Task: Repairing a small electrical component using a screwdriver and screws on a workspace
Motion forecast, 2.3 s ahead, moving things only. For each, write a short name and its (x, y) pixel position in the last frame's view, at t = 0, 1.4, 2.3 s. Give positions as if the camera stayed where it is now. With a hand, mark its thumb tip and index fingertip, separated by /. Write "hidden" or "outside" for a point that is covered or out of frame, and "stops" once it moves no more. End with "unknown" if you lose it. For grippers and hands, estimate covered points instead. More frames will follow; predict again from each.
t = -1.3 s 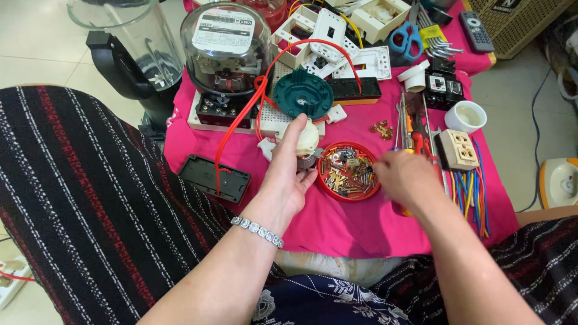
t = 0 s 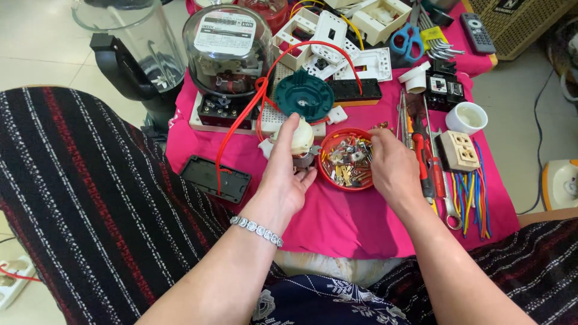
right hand: (375, 141)/(365, 134) (377, 170)/(351, 173) (367, 165)/(340, 163)

